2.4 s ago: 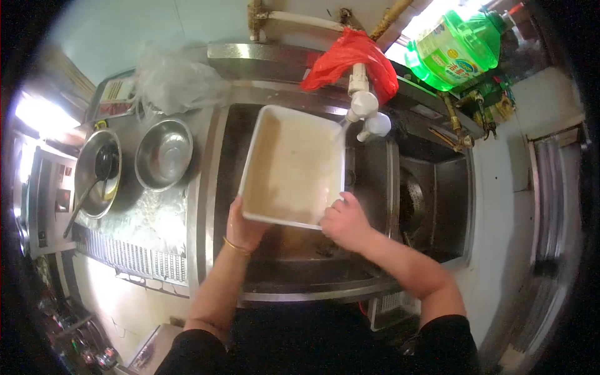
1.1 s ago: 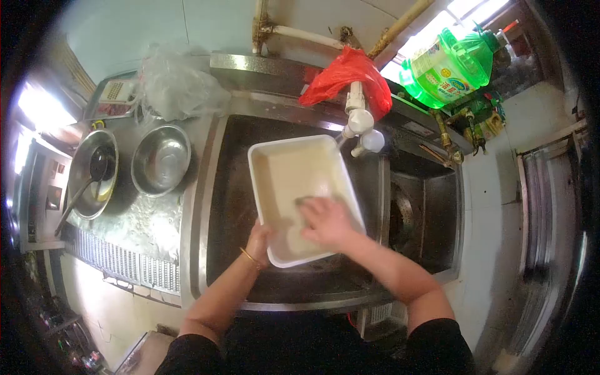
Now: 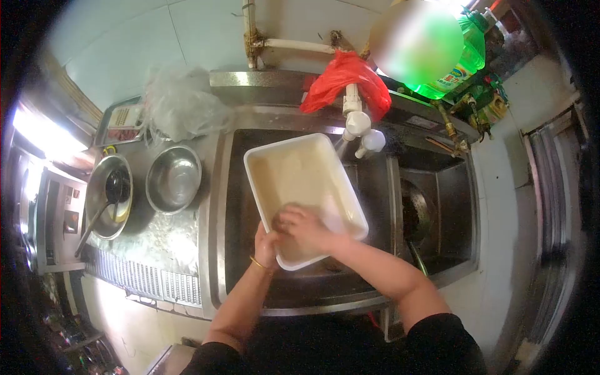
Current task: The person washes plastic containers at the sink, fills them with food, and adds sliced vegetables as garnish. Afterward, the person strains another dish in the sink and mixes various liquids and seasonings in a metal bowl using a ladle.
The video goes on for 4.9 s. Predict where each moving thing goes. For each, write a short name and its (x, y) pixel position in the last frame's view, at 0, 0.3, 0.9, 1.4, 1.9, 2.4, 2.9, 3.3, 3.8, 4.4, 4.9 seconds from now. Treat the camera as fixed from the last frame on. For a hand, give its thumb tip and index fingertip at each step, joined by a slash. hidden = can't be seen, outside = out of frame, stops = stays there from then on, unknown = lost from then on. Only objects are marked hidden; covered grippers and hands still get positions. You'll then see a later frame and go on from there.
white rectangular plastic tub: (305, 197) (290, 185) (290, 174) (331, 195) (329, 187) (288, 186) (304, 199) (298, 197) (302, 189) (317, 187) (307, 175)
small dark scrubbing cloth: (284, 217) (279, 244) (291, 250) (303, 230) (317, 206) (332, 179) (328, 181) (324, 182) (319, 206) (296, 188) (352, 251)
left hand: (280, 234)/(279, 213) (270, 225)/(262, 204) (287, 225)/(264, 203) (294, 199)/(295, 197) (272, 191)/(273, 174) (243, 182)/(254, 185) (241, 206)/(261, 198) (237, 212)/(259, 199) (240, 210)/(262, 196) (246, 206)/(269, 192) (242, 184)/(264, 174)
right hand: (291, 232)/(281, 226) (294, 250)/(292, 249) (296, 231)/(289, 237) (348, 237)/(353, 223) (365, 220)/(358, 217) (334, 177)/(334, 169) (323, 156)/(323, 149) (328, 200)/(320, 182) (298, 225)/(301, 216) (287, 208)/(286, 192) (387, 261)/(391, 264)

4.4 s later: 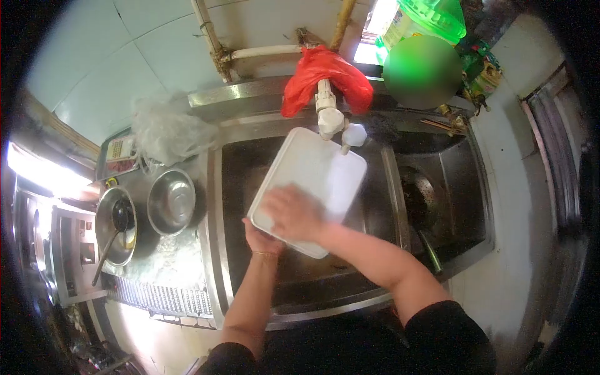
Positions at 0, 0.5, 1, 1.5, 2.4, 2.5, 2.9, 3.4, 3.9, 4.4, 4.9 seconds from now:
white rectangular plastic tub: (309, 190) (303, 180) (270, 198) (264, 221) (312, 241) (319, 220) (295, 235) (300, 273) (282, 183) (97, 212) (74, 306)
small dark scrubbing cloth: (287, 195) (354, 250) (400, 285) (400, 285) hidden hidden hidden hidden hidden hidden hidden
large steel mixing bowl: (115, 226) (115, 226) (115, 226) (115, 226) (115, 226) (115, 226) (115, 226) (115, 226) (107, 234) (85, 347) hidden
long-handled metal ladle: (122, 216) (122, 216) (122, 216) (122, 216) (122, 216) (122, 216) (122, 216) (122, 216) (112, 223) (86, 344) hidden
left hand: (242, 219)/(263, 202) (235, 198)/(255, 185) (205, 214)/(223, 203) (207, 259)/(221, 246) (347, 329)/(324, 328) (352, 338)/(328, 336) outside/(255, 368) (83, 242)/(88, 239) (113, 265)/(116, 264) (106, 357)/(105, 354) outside
right hand: (278, 217)/(274, 201) (392, 256)/(397, 259) (396, 284)/(410, 272) (337, 141)/(325, 114) (366, 295)/(340, 285) (368, 306)/(345, 292) (307, 327)/(295, 307) (239, 345)/(247, 335) (221, 271)/(230, 259) (87, 262)/(92, 256) (71, 314)/(76, 315)

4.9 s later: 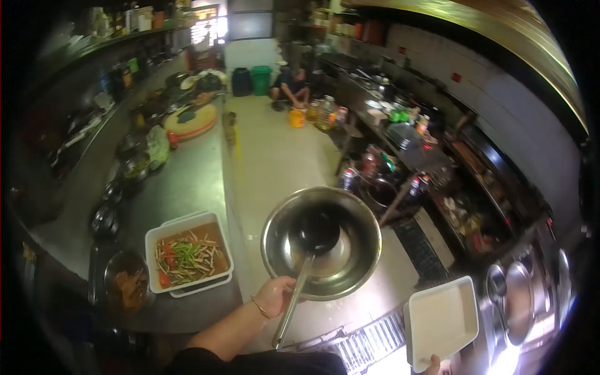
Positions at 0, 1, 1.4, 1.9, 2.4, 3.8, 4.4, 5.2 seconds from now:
white rectangular plastic tub: (442, 323) (222, 172) (189, 180) (190, 192) stops
large steel mixing bowl: (321, 244) (158, 192) (154, 161) (167, 143) (159, 143) (150, 131) (160, 126) (175, 126)
long-handled metal ladle: (318, 232) (150, 205) (146, 173) (161, 135) (137, 118) (144, 114) (146, 106) (168, 118)
left hand: (292, 279)/(301, 284) (177, 211)/(180, 207) (172, 167)/(174, 165) (190, 142)/(187, 146) (177, 141)/(174, 146) (162, 129)/(158, 133) (174, 125)/(170, 130) (194, 122)/(189, 128)
right hand: (432, 356)/(424, 354) (246, 159)/(244, 162) (201, 152)/(201, 150) (195, 118)/(194, 124) (159, 115)/(154, 116) (164, 100)/(159, 106) (177, 97)/(168, 98) (191, 100)/(182, 107)

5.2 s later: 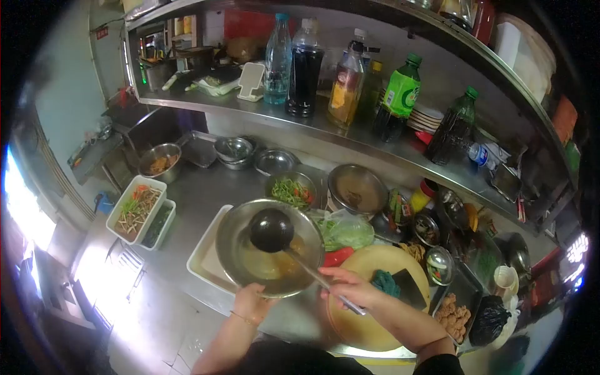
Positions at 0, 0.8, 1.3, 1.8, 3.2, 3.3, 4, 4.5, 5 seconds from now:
large steel mixing bowl: (270, 247) (234, 242) (221, 236) (226, 235) (282, 206) (279, 207) (255, 220) (255, 231) (265, 236)
long-handled metal ladle: (271, 230) (232, 233) (219, 225) (224, 225) (284, 196) (280, 197) (255, 209) (256, 220) (265, 226)
clear bottle of amber liquid with orange label: (347, 86) (347, 86) (323, 101) (289, 198) (342, 81) (341, 79) (335, 93) stops
green-labeled bottle of dark sauce: (398, 98) (398, 98) (398, 98) (398, 98) (398, 98) (398, 98) (321, 184) (319, 228) (328, 234)
left hand: (261, 285)/(267, 275) (220, 284)/(231, 266) (208, 273)/(218, 268) (213, 271)/(226, 263) (251, 244)/(268, 234) (250, 246)/(265, 235) (236, 257)/(252, 250) (239, 266)/(253, 258) (247, 268)/(259, 262)
right hand: (328, 291)/(321, 269) (355, 127)/(372, 114) (309, 110)/(321, 95) (311, 222)/(305, 196) (329, 88)/(352, 83) (333, 88)/(361, 76) (348, 174)/(342, 159) (342, 219)/(342, 220) (354, 228)/(354, 227)

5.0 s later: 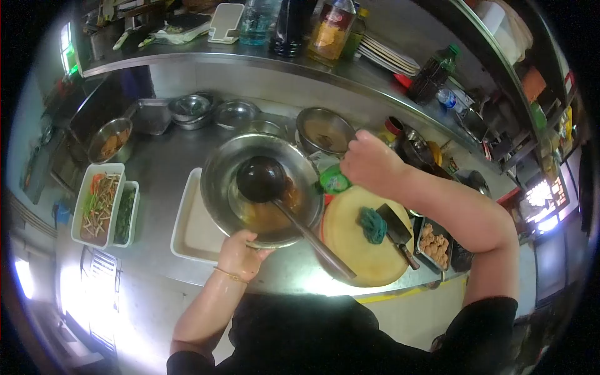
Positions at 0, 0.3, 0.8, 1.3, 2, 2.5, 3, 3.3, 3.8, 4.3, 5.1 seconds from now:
large steel mixing bowl: (262, 191) (266, 192) (275, 190) (284, 186) (307, 175) (272, 184) (271, 175) (285, 167) (280, 164) (285, 154) (287, 171)
long-handled metal ladle: (261, 179) (266, 180) (275, 178) (285, 174) (308, 163) (271, 172) (270, 144) (296, 131) (339, 127) (335, 131) (317, 144)
green-labeled bottle of dark sauce: (337, 175) (345, 177) (354, 169) (358, 185) (387, 158) (386, 51) stops
left hand: (253, 232)/(261, 221) (256, 232)/(262, 221) (262, 229)/(269, 218) (271, 225)/(278, 214) (284, 218)/(296, 205) (266, 227)/(269, 213) (267, 212)/(271, 204) (276, 201)/(280, 195) (271, 195)/(272, 187) (276, 181)/(280, 174) (278, 204)/(283, 197)
right hand: (362, 165)/(361, 165) (368, 166)/(368, 167) (377, 169)/(376, 169) (383, 176)/(382, 176) (389, 174)/(385, 154) (372, 70)/(404, 54) (338, 214)/(328, 191) (345, 200)/(340, 177) (351, 160)/(353, 148) (354, 157)/(351, 151) (362, 214)/(356, 191)

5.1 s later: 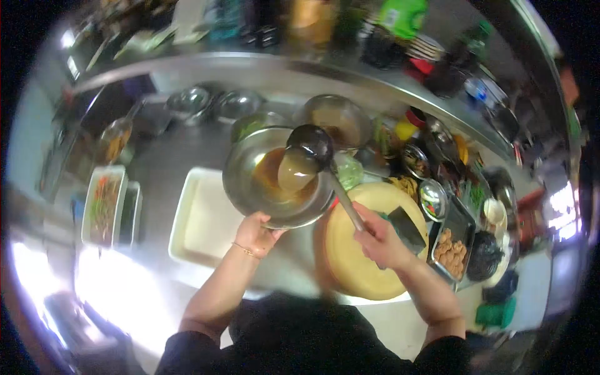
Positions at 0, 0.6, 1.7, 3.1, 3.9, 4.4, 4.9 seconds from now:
large steel mixing bowl: (279, 177) (205, 335) hidden hidden hidden hidden hidden
long-handled metal ladle: (309, 149) (171, 332) hidden hidden hidden hidden hidden
left hand: (267, 215)/(276, 205) (240, 371)/(237, 359) outside outside unknown
right hand: (359, 236)/(355, 207) (283, 329)/(260, 332) unknown

